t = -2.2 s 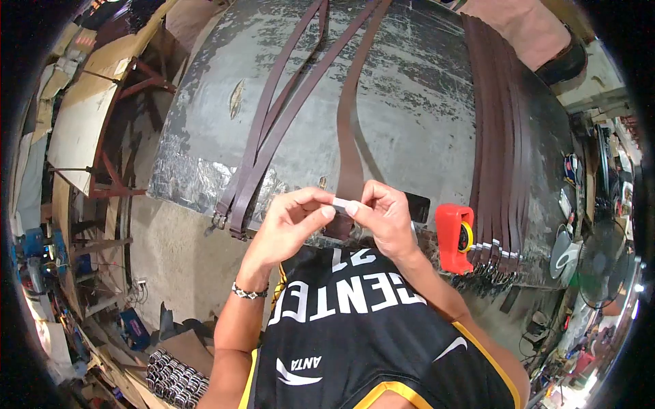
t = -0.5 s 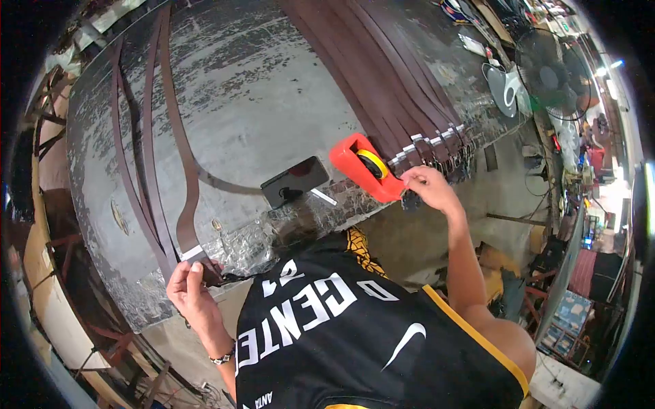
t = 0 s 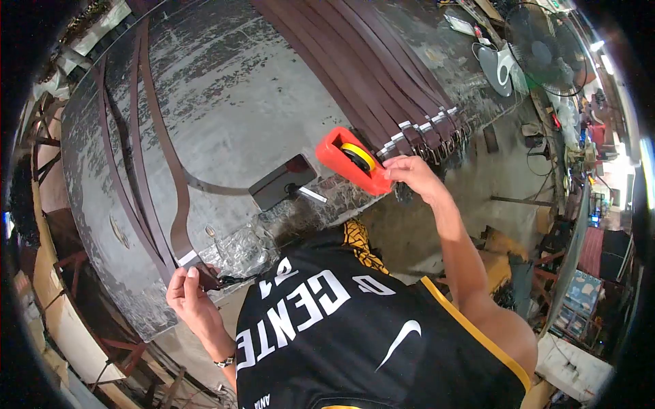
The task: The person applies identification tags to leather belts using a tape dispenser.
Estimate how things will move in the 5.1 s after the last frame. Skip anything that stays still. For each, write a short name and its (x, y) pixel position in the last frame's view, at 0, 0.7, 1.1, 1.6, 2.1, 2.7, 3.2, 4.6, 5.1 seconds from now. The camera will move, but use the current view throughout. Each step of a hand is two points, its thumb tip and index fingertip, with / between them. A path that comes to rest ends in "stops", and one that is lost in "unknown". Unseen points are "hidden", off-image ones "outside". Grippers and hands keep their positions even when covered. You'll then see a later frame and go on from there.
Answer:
brown leather belt with white tag: (170, 158) (173, 152) (177, 149) (179, 146) (177, 145) (165, 165) (139, 211) (135, 219) (132, 222)
left hand: (191, 270)/(195, 271) (190, 266)/(194, 264) (193, 262)/(199, 262) (197, 259)/(200, 258) (199, 256)/(205, 256) (194, 262)/(199, 263) (193, 269)/(198, 266) (206, 267)/(209, 264) (200, 273)/(206, 269)
right hand: (388, 174)/(387, 174) (397, 185)/(395, 188) (398, 184)/(395, 189) (398, 185)/(393, 187) (399, 184)/(393, 188) (396, 194)/(392, 194) (244, 225)/(235, 221) (198, 259)/(182, 234) (192, 266)/(176, 235)

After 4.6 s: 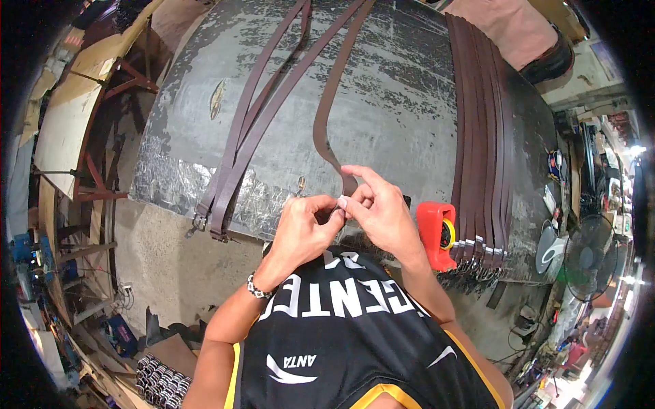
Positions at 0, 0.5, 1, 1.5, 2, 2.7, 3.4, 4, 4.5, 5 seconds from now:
left hand: (341, 212)/(335, 211) (336, 211)/(339, 213) (327, 206)/(330, 207) (330, 204)/(329, 205) (323, 202)/(324, 208) (329, 206)/(322, 209) (329, 202)/(325, 207) (320, 202)/(321, 211) (314, 198)/(322, 207) (319, 197)/(322, 208)
right hand: (347, 201)/(348, 172) (341, 201)/(343, 168) (361, 199)/(363, 166) (340, 203)/(341, 205) (341, 204)/(339, 205) (342, 205)/(343, 208) (344, 204)/(346, 207) (338, 207)/(341, 207) stops

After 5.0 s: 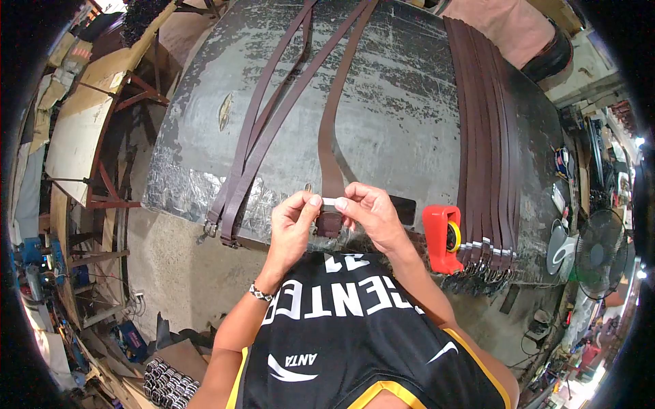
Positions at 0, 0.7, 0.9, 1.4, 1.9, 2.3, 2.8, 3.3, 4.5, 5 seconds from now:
brown leather belt with white tag: (327, 121) (329, 121) (330, 121) (344, 101) (357, 107) (426, 109) (458, 117) (510, 106) (509, 165) (503, 175)
left hand: (319, 199)/(322, 210) (320, 200)/(324, 210) (317, 197)/(326, 209) (361, 168)/(386, 173) (435, 177)/(427, 176) (495, 191)/(493, 177) (572, 68)/(569, 70) unknown
right hand: (338, 204)/(340, 206) (344, 208)/(342, 210) (349, 207)/(347, 210) (386, 207)/(373, 209) (450, 232)/(440, 217) (469, 238)/(478, 227) (516, 311)/(517, 300) (527, 324)/(523, 317) (514, 277)/(510, 273) (507, 289)/(502, 286)

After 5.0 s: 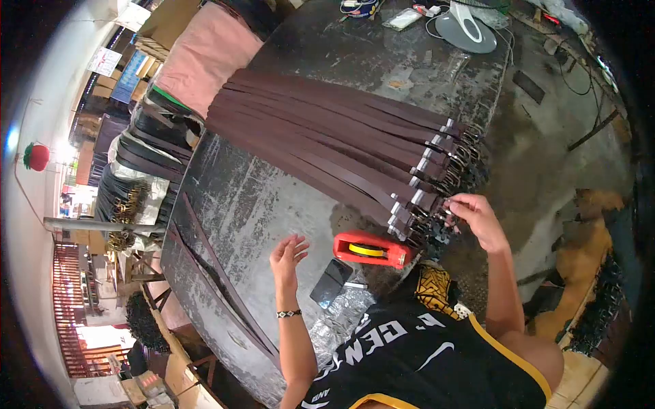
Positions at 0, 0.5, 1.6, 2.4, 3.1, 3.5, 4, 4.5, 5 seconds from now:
brown leather belt with white tag: (322, 153) (308, 158) (312, 161) (313, 169) stops
brown leather belt: (223, 278) (223, 278) (223, 278) (223, 278) (204, 329) (197, 353) (204, 350) (203, 353) (209, 350)
left hand: (293, 241)/(297, 236) (296, 257)/(301, 254) (292, 282)/(297, 279) (297, 290)/(302, 286) (292, 368)/(282, 371) (294, 378)/(287, 382) (293, 378)/(286, 381) (286, 382)/(277, 382) (296, 378)/(291, 383)
right hand: (451, 203)/(445, 205) (423, 207)/(418, 205) (418, 228)/(422, 220) (427, 240)/(425, 221) (340, 307)/(342, 302) (332, 317)/(335, 310) (354, 293)/(353, 283) (350, 293)/(352, 285) (355, 284)/(358, 283)

